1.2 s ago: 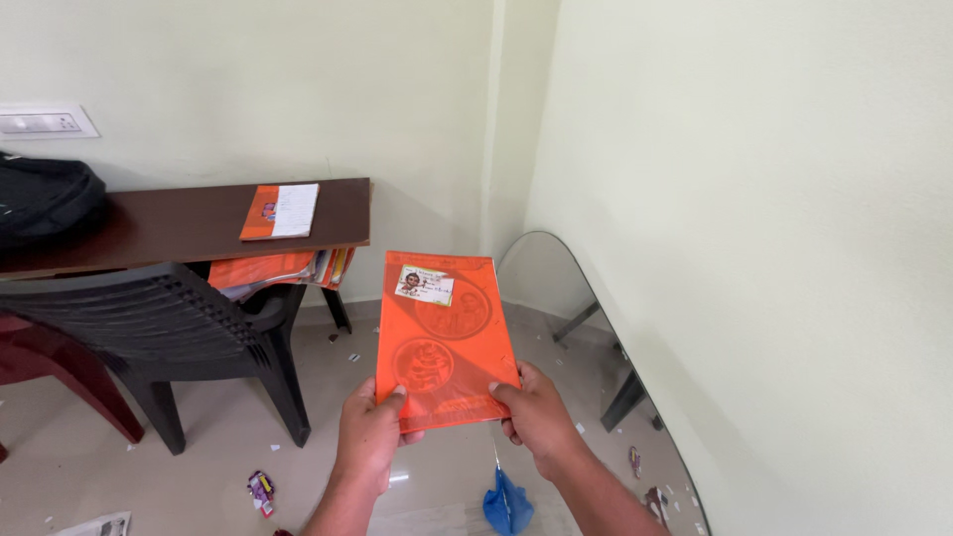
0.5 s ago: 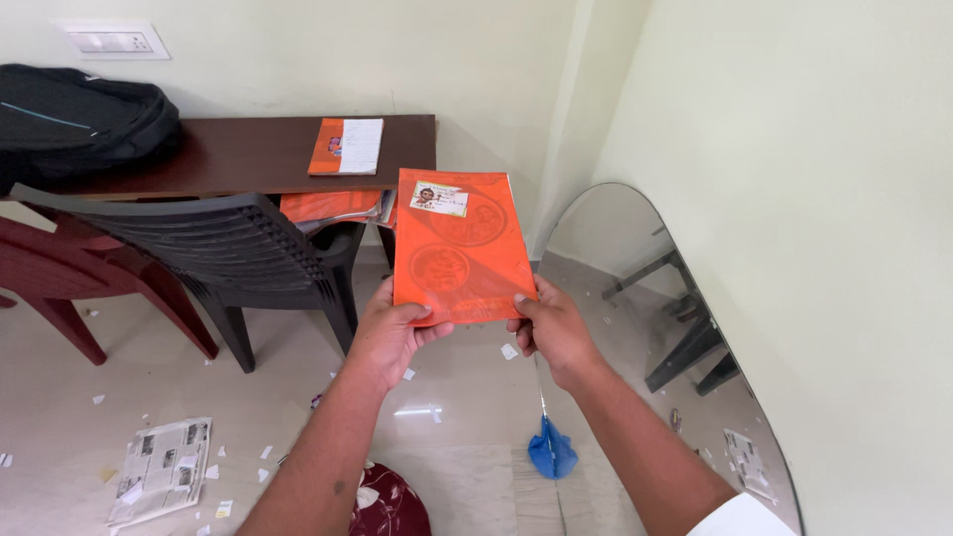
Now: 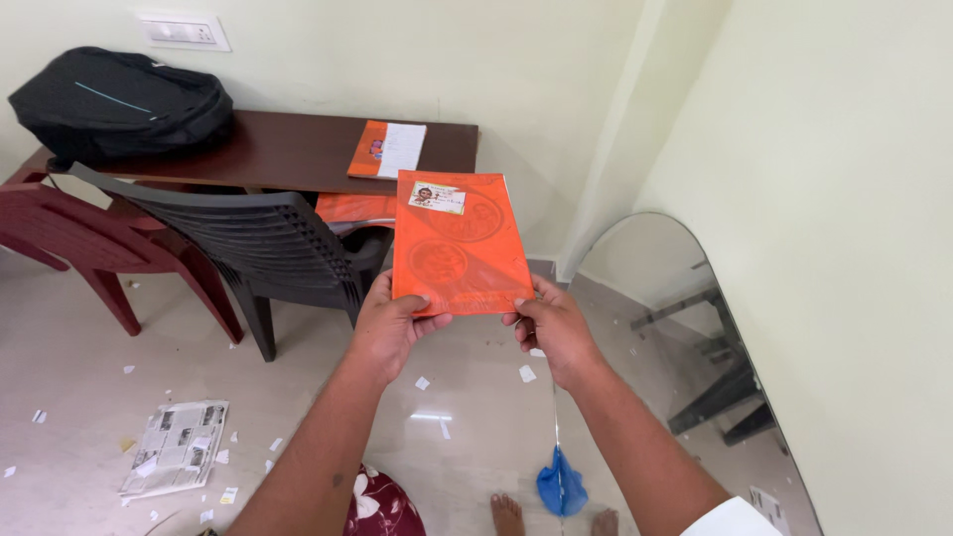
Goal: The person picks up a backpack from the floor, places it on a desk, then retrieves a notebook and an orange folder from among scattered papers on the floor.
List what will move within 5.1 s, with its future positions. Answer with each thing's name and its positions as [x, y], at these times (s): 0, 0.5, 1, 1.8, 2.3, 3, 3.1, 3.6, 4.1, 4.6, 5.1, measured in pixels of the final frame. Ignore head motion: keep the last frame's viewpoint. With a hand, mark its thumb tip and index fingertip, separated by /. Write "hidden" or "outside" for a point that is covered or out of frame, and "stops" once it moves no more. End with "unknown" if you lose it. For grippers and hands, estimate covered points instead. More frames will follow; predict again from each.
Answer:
orange notebook with name label: [459, 241] [454, 194] [453, 176] [419, 138] [369, 105] [321, 100] [317, 97] [297, 91] [278, 96] [292, 111] [305, 116]
left hand: [423, 296]/[414, 269] [420, 241]/[416, 222] [416, 222]/[411, 208] [389, 177]/[383, 165] [338, 138]/[336, 129] [286, 125]/[289, 120] [283, 124]/[287, 118] [265, 115]/[267, 112] [249, 119]/[249, 115] [264, 136]/[264, 131] [272, 144]/[272, 145]
right hand: [521, 300]/[508, 284] [514, 236]/[500, 220] [508, 205]/[491, 196] [470, 164]/[454, 159] [416, 132]/[403, 125] [361, 125]/[353, 123] [358, 121]/[350, 119] [333, 108]/[326, 106] [309, 111]/[307, 114] [314, 125]/[315, 129] [322, 135]/[326, 142]

